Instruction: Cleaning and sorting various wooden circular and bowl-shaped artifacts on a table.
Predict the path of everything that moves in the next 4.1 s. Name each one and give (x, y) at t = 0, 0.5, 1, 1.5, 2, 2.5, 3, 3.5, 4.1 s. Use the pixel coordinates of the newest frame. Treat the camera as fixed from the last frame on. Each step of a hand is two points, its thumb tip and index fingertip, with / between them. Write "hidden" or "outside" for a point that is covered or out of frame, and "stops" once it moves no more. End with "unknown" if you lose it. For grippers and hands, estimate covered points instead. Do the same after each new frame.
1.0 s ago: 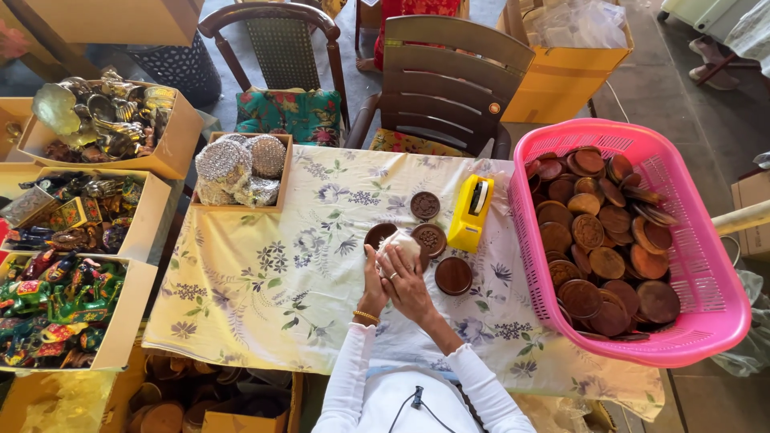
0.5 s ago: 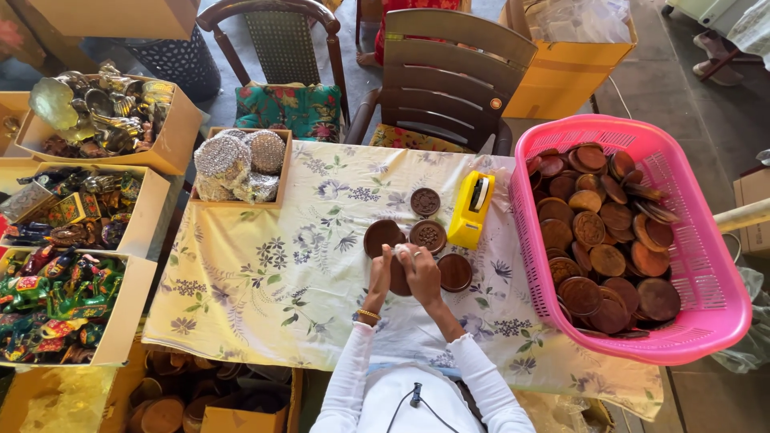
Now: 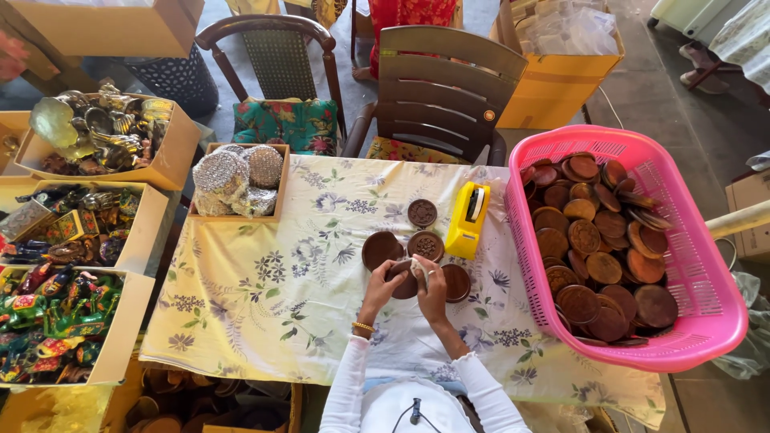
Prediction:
round dark wooden disc: (403, 280) (401, 283) (397, 290) (404, 281) (402, 293) (401, 283) (399, 272) (395, 263) (407, 275)
small white cleaning cloth: (417, 268) (415, 264) (392, 276) (417, 264) (399, 269) (406, 256) (415, 257) (413, 245) (426, 270)
left hand: (405, 270)/(404, 267) (406, 280)/(406, 268) (393, 282)/(392, 277) (407, 281)/(405, 269) (407, 285)/(407, 285) (386, 269)/(396, 263) (386, 265)/(405, 265) (373, 256)/(398, 257) (404, 262)/(410, 270)
right hand: (416, 268)/(416, 255) (417, 264)/(412, 256) (394, 279)/(387, 265) (420, 261)/(416, 253) (408, 276)/(397, 263) (396, 279)/(394, 261) (405, 269)/(413, 260) (398, 274)/(403, 248) (426, 264)/(418, 266)

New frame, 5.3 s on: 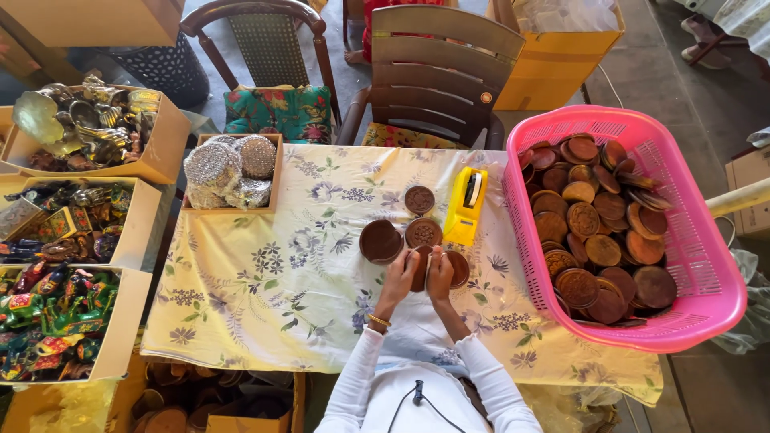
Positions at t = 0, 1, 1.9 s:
left hand: (412, 251)/(416, 255) (396, 256)/(411, 255) (399, 256)/(400, 271)
right hand: (436, 248)/(429, 258) (395, 270)/(392, 244) (424, 246)/(427, 245)

